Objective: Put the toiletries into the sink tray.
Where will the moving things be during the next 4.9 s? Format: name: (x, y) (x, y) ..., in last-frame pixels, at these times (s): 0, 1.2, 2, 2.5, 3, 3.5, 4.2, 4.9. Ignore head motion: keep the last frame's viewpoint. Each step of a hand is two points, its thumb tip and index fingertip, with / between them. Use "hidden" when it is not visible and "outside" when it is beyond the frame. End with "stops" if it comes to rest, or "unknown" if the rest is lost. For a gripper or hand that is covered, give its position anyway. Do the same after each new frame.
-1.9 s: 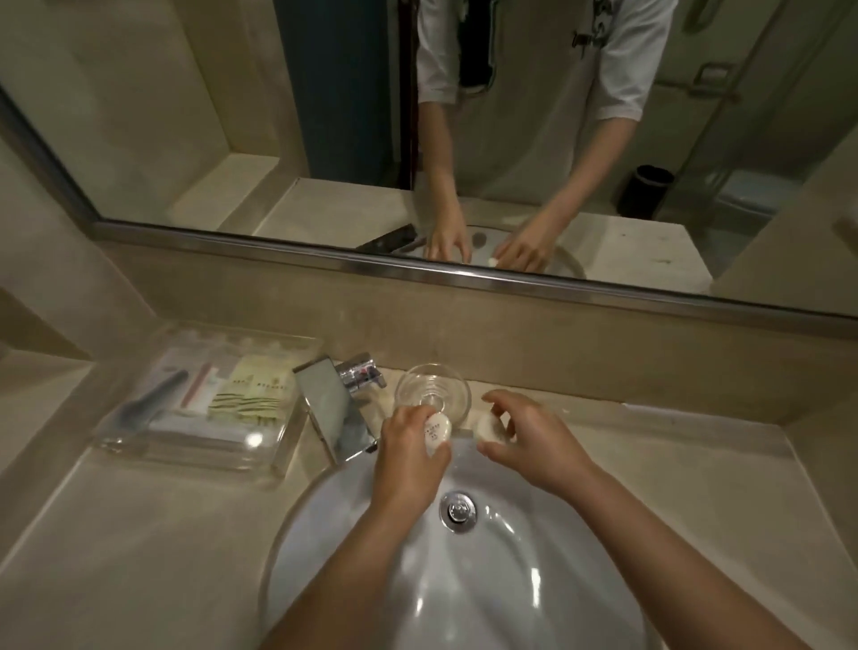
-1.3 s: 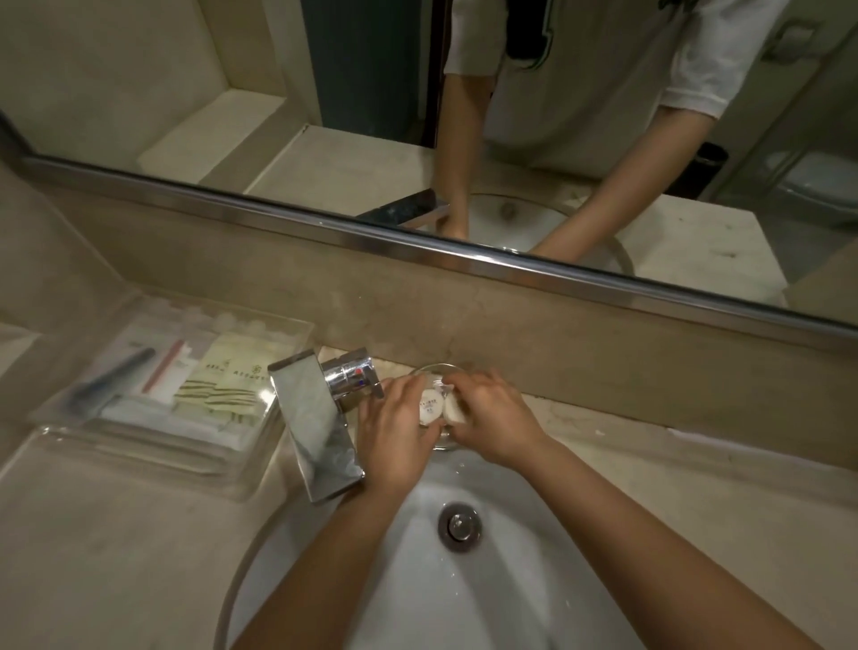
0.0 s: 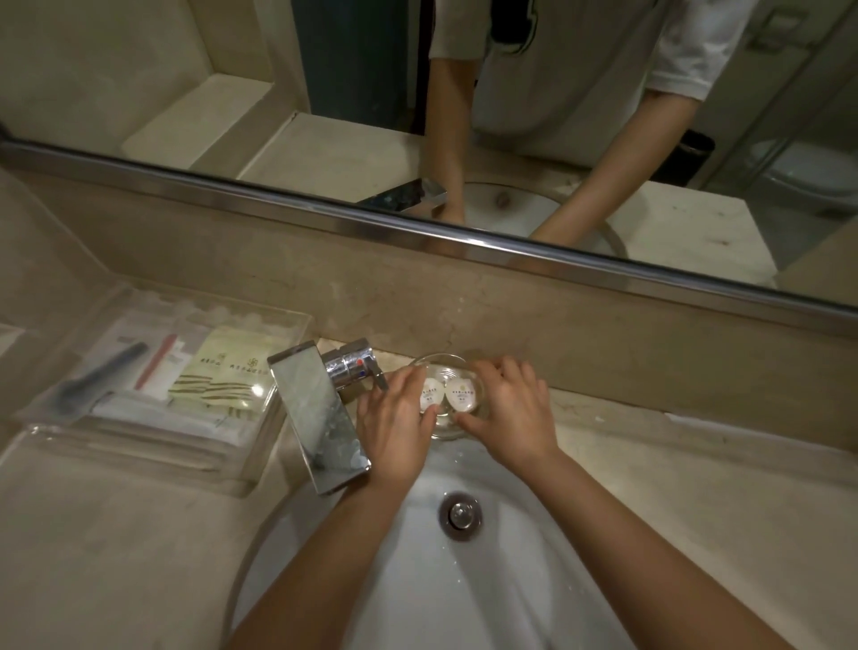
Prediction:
small round wrapped soap: (461, 394) outside hidden hidden hidden hidden hidden hidden
right hand: (453, 407)/(468, 357) outside unknown

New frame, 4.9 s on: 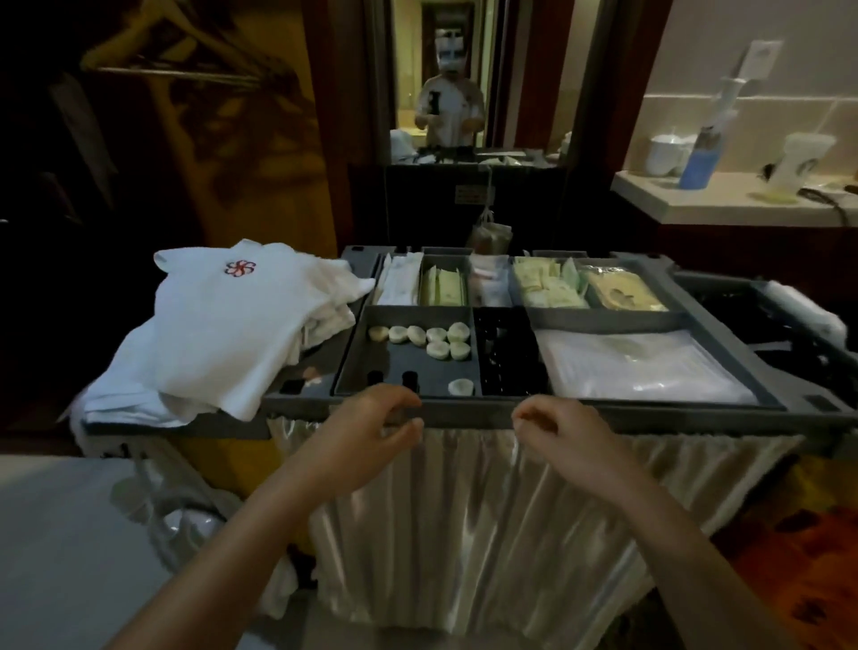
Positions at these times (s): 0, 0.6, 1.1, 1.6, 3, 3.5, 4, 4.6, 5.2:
small dark bottle with beige label: (410, 383) hidden hidden hidden (440, 341) (376, 379) outside hidden hidden
small dark bottle with pale blue label: hidden hidden (503, 323) hidden (504, 307) (406, 338) outside hidden hidden
left hand: (425, 414)/(432, 399) (470, 327)/(466, 319) (467, 320)/(463, 322) (452, 330)/(446, 321) (430, 337)/(426, 337) (360, 373)/(364, 371) outside unknown
right hand: (513, 418)/(503, 418) (522, 328)/(515, 320) (507, 324)/(503, 313) (496, 319)/(507, 318) (491, 293)/(495, 295) (385, 318)/(387, 324) outside unknown

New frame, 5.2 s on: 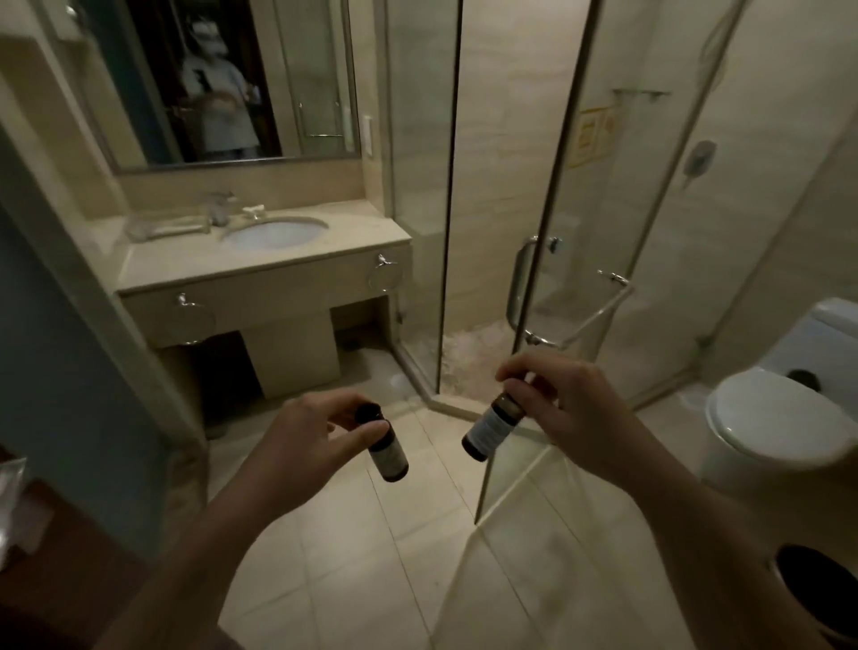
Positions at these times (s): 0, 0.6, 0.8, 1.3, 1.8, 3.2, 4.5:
small dark bottle with beige label: (383, 445) (394, 273) (395, 246) (438, 209) (522, 180) (619, 96) (638, 82)
small dark bottle with pale blue label: (492, 426) (450, 282) (437, 254) (472, 210) (540, 186) (645, 103) (646, 81)
left hand: (393, 428)/(389, 420) (396, 261)/(397, 256) (398, 235)/(398, 234) (441, 198)/(441, 199) (524, 170)/(524, 172) (622, 89)/(622, 90) (643, 74)/(643, 75)
right hand: (505, 387)/(498, 385) (450, 259)/(448, 260) (439, 233)/(438, 237) (478, 191)/(477, 194) (547, 169)/(547, 171) (649, 91)/(648, 92) (643, 73)/(643, 74)

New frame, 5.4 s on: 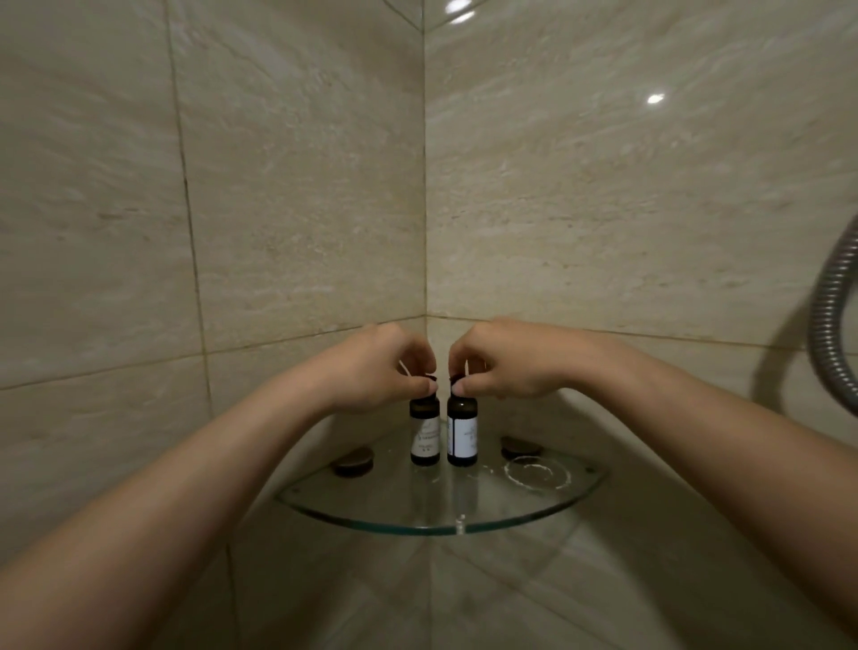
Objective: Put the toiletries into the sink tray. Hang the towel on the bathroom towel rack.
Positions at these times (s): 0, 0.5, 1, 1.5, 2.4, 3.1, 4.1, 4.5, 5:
small dark bottle with pale blue label: (463, 425) (475, 431) (473, 431) (480, 433) hidden hidden hidden hidden hidden
right hand: (446, 386)/(448, 381) (443, 392)/(476, 392) (443, 380)/(461, 379) (441, 356)/(437, 358) unknown

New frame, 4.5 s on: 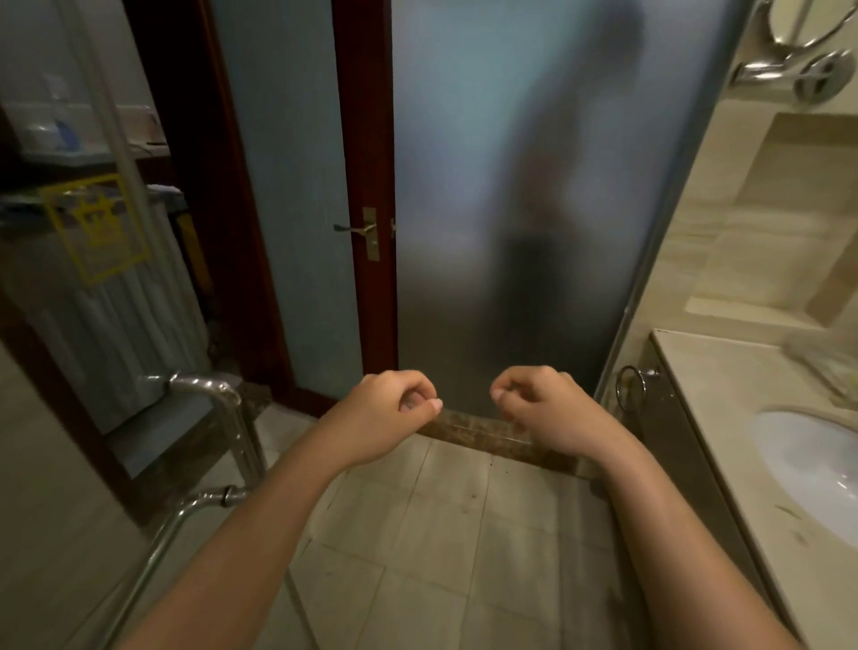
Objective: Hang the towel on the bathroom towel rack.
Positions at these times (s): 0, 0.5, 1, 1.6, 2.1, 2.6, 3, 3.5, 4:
left hand: (441, 396)/(442, 396) (438, 273)/(440, 277) (404, 229)/(404, 234) (314, 225)/(315, 230) (200, 215)/(205, 216) (126, 210)/(133, 210) (80, 198)/(83, 193) outside outside
right hand: (490, 392)/(484, 395) (474, 277)/(470, 283) (434, 224)/(433, 226) (336, 220)/(334, 223) (236, 212)/(234, 211) (163, 201)/(159, 205) (119, 192)/(115, 195) (38, 196)/(33, 197) outside

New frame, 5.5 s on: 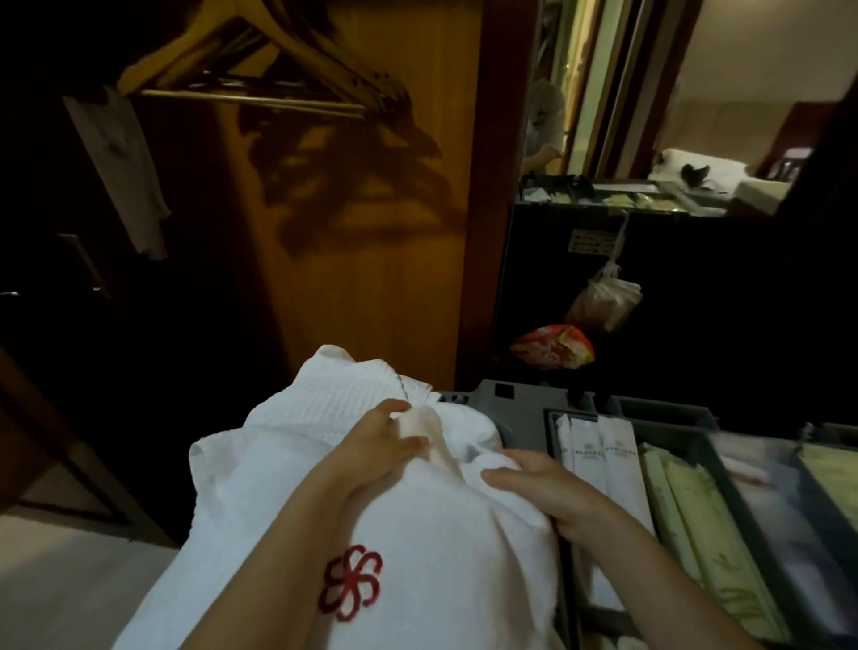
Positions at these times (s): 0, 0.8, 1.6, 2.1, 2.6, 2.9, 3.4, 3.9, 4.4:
white towel with red flower logo: (422, 556) (420, 562) (398, 588) (386, 570) (377, 621) outside outside hidden hidden
left hand: (425, 433)/(411, 402) (390, 388)/(385, 371) (468, 430)/(469, 420) (422, 407)/(434, 400) (445, 421)/(443, 397) (478, 470)/(468, 429) unknown
right hand: (477, 474)/(475, 458) (537, 480)/(542, 450) (525, 532)/(500, 486) (501, 503)/(487, 478) (507, 510)/(484, 489) (530, 538)/(503, 506) outside/(641, 608) unknown

